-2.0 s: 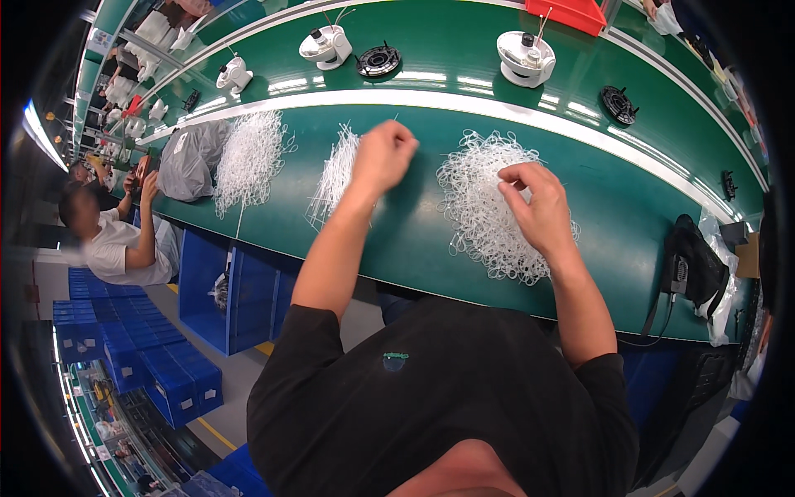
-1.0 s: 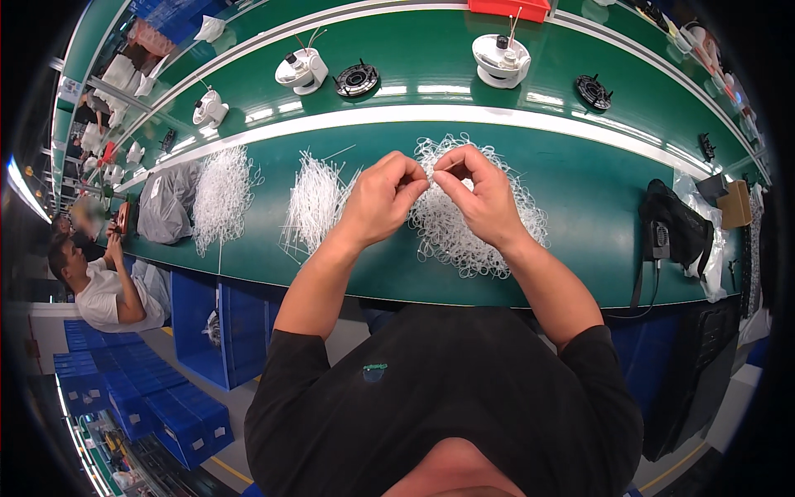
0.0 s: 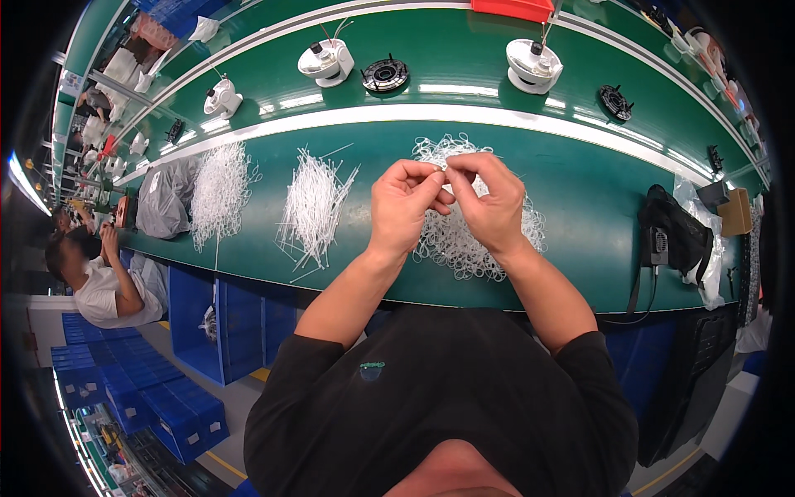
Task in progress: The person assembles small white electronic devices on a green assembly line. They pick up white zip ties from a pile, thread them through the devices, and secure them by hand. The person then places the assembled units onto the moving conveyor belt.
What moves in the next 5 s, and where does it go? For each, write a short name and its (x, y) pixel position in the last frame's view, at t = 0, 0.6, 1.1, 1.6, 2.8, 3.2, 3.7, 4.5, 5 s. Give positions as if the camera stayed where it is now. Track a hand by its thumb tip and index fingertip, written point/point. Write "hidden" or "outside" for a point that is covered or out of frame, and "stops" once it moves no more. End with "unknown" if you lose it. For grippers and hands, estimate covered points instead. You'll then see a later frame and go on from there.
white round device with wires: (533, 66) (533, 66) (533, 66) (533, 66) (627, 96) (673, 177) (638, 179) (678, 177) (687, 176)
small white tie loop: (443, 171) (438, 173) (441, 174) (455, 180) (506, 181) (537, 163) (559, 158) (582, 126) (577, 145)
left hand: (437, 172)/(435, 170) (431, 167)/(428, 163) (433, 170)/(430, 168) (451, 184)/(449, 178) (500, 177)/(502, 177) (533, 167)/(532, 166) (554, 150)/(552, 146) (583, 130)/(579, 124) (575, 147)/(571, 144)
right hand: (453, 172)/(454, 165) (452, 178)/(450, 173) (452, 179)/(452, 172) (464, 180)/(464, 172) (606, 113)/(603, 106) (598, 185)/(601, 183) (598, 138)/(589, 138) (588, 132)/(581, 130) (603, 124)/(594, 127)

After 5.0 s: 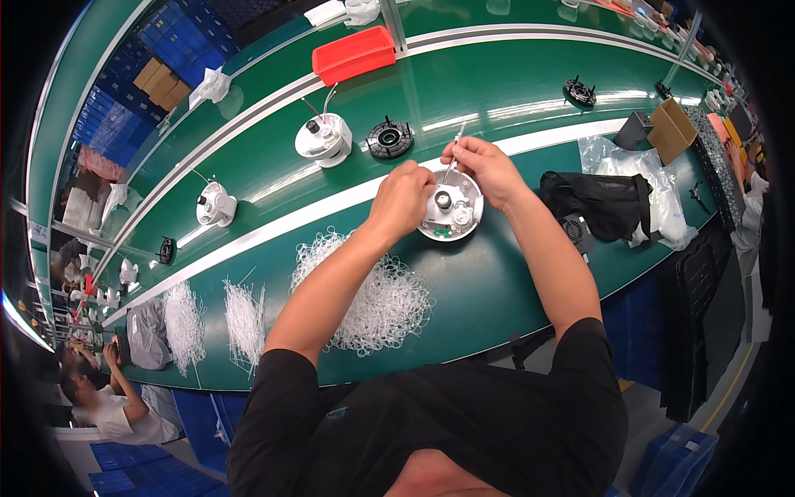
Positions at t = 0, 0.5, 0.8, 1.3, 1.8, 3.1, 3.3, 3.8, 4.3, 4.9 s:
white round device with wires: (448, 206) (433, 210) (419, 209) (493, 92) (558, 97) stops
white round device with wires: (323, 139) (323, 139) (323, 139) (350, 125) (395, 166) (418, 240) (423, 240) stops
small white tie loop: hidden hidden hidden hidden hidden (377, 219) (383, 198) (411, 176) (420, 179) (428, 191)
left hand: (432, 188)/(428, 186) (432, 192)/(424, 190) (421, 184)/(415, 182) (352, 129)/(347, 138) (399, 170)/(401, 159) (374, 218)/(378, 211) (376, 197)/(375, 193) (406, 176)/(403, 174) (415, 184)/(411, 182) (420, 196)/(417, 192)
right hand: (451, 148)/(444, 157) (446, 192)/(442, 183) (456, 190)/(453, 181) (526, 97)/(530, 99) (455, 134)/(451, 137) (450, 181)/(445, 180) (438, 188)/(436, 185) (429, 184)/(430, 186) (430, 185)/(430, 185) (439, 172)/(434, 178)

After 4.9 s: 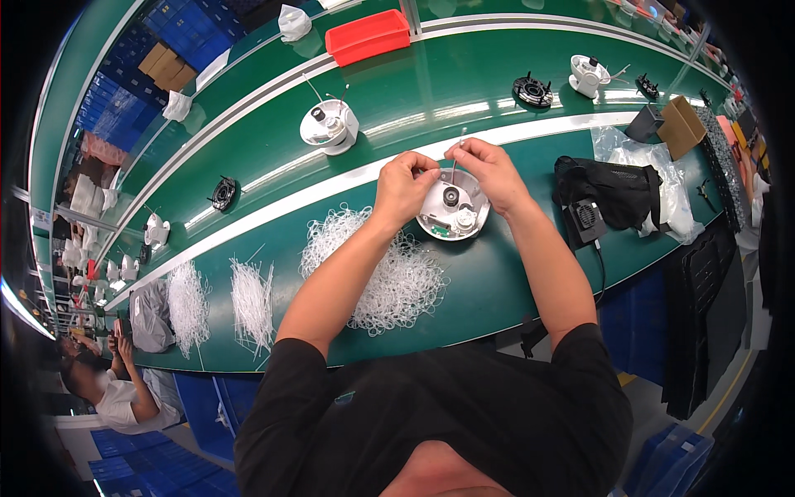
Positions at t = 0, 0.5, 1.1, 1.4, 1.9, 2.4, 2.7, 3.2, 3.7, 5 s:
white round device with wires: (452, 206) (441, 208) (420, 108) (573, 71) stops
white round device with wires: (329, 127) (329, 127) (329, 127) (333, 126) (388, 143) (421, 170) (430, 184) (434, 184) (437, 184) (449, 181)
small white tie loop: hidden hidden (396, 192) (396, 192) (396, 192) (396, 192) (396, 192) (396, 192) (395, 192) (434, 138)
left hand: (436, 174)/(432, 171) (440, 184)/(434, 180) (358, 128)/(358, 134) (358, 112)/(356, 118) (393, 141)/(396, 126) (416, 164)/(419, 153) (425, 177)/(430, 171) (396, 164)/(392, 167) (391, 191)/(393, 187) (427, 135)/(423, 136)
right hand: (457, 151)/(451, 157) (453, 185)/(457, 180) (486, 98)/(492, 100) (490, 80)/(516, 57) (441, 122)/(441, 104) (461, 115)/(461, 114) (459, 118)/(450, 121) (460, 132)/(449, 129) (460, 137)/(449, 129) (445, 143)/(442, 141)

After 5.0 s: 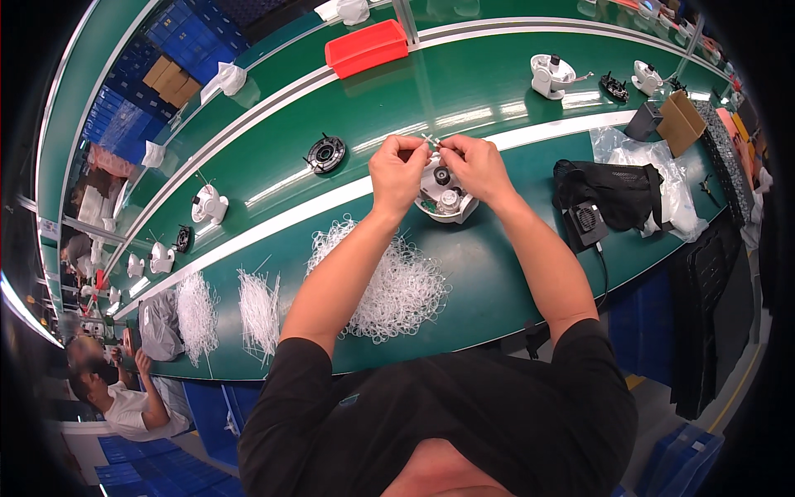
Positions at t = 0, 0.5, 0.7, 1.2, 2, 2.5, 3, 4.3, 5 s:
white round device with wires: (446, 190) (444, 190) (442, 191) (441, 186) (443, 182) (458, 93) (547, 83) stops
white round device with wires: (209, 205) (209, 205) (209, 205) (209, 205) (209, 205) (209, 205) (209, 205) (209, 205) (252, 192)
left hand: (426, 145)/(422, 145) (434, 155)/(432, 151) (437, 156)/(434, 154) (427, 168)/(430, 164) (415, 176)/(409, 180) (433, 103)/(434, 111) (399, 220)/(394, 212) (263, 173)/(269, 175) (312, 162)/(315, 162)
right hand: (443, 152)/(441, 150) (445, 152)/(440, 147) (444, 151)/(442, 149) (459, 143)/(455, 148) (487, 126)/(482, 129) (486, 139)/(489, 139) (481, 144)/(484, 142) (484, 148)/(486, 150) (436, 155)/(435, 151)

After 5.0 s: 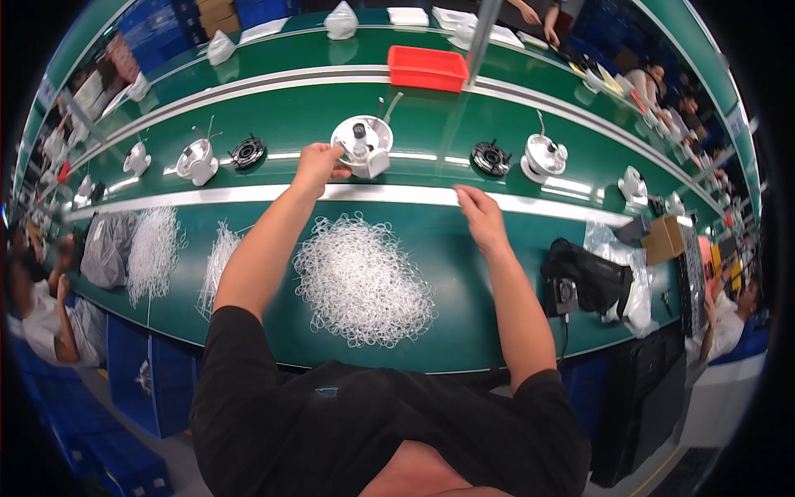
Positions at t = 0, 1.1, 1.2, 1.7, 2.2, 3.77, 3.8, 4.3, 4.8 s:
white round device with wires: (363, 145) (510, 238) (513, 237) (526, 234) (535, 231) (531, 221) (531, 221) (523, 174) (543, 154)
small white tie loop: hidden hidden hidden (411, 191) (440, 179) (437, 190) (435, 188) hidden hidden
left hand: (341, 150)/(341, 151) (420, 222)/(413, 224) (421, 221)/(412, 224) (408, 190)/(409, 188) (437, 181)/(435, 174) (432, 190)/(430, 182) (430, 187)/(427, 179) (421, 162)/(421, 169) (423, 184)/(413, 183)
right hand: (460, 194)/(457, 189) (466, 202)/(459, 199) (462, 201)/(458, 197) (456, 199)/(456, 194) (455, 197)/(454, 194) (455, 204)/(458, 198) (461, 201)/(463, 194) (487, 198)/(488, 195) (486, 201)/(489, 196)

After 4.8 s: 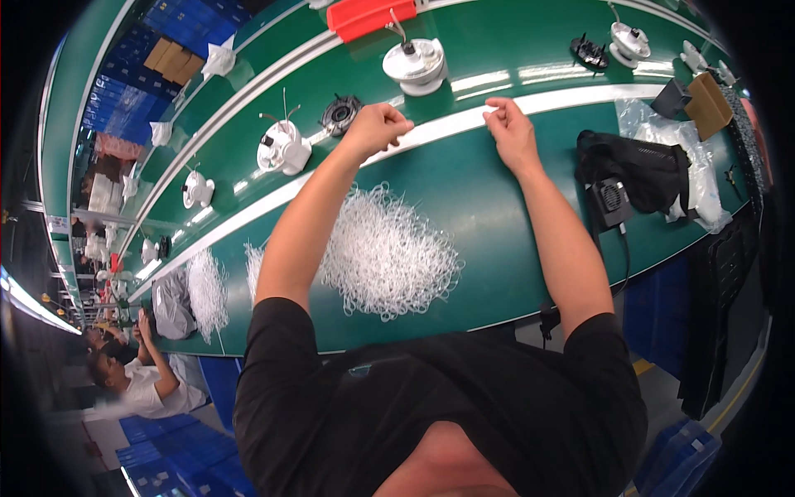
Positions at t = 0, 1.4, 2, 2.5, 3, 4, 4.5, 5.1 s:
white round device with wires: (283, 148) (283, 148) (314, 127) (399, 172) (411, 173) (416, 176) (425, 168) (428, 169)
small white tie loop: hidden (349, 149) hidden hidden (397, 117) (428, 123) (440, 123) (434, 127)
left hand: (409, 126)/(400, 128) (344, 147)/(347, 153) (318, 128)/(322, 135) (399, 154)/(399, 161) (390, 122)/(390, 114) (425, 126)/(425, 125) (425, 136)/(429, 130) (424, 134)/(421, 132)
right hand: (485, 115)/(489, 108) (479, 118)/(479, 115) (473, 116)/(473, 114) (434, 112)/(434, 110) (437, 121)/(432, 117) (438, 123)/(435, 126) (457, 101)/(447, 105) (446, 139)/(450, 130)

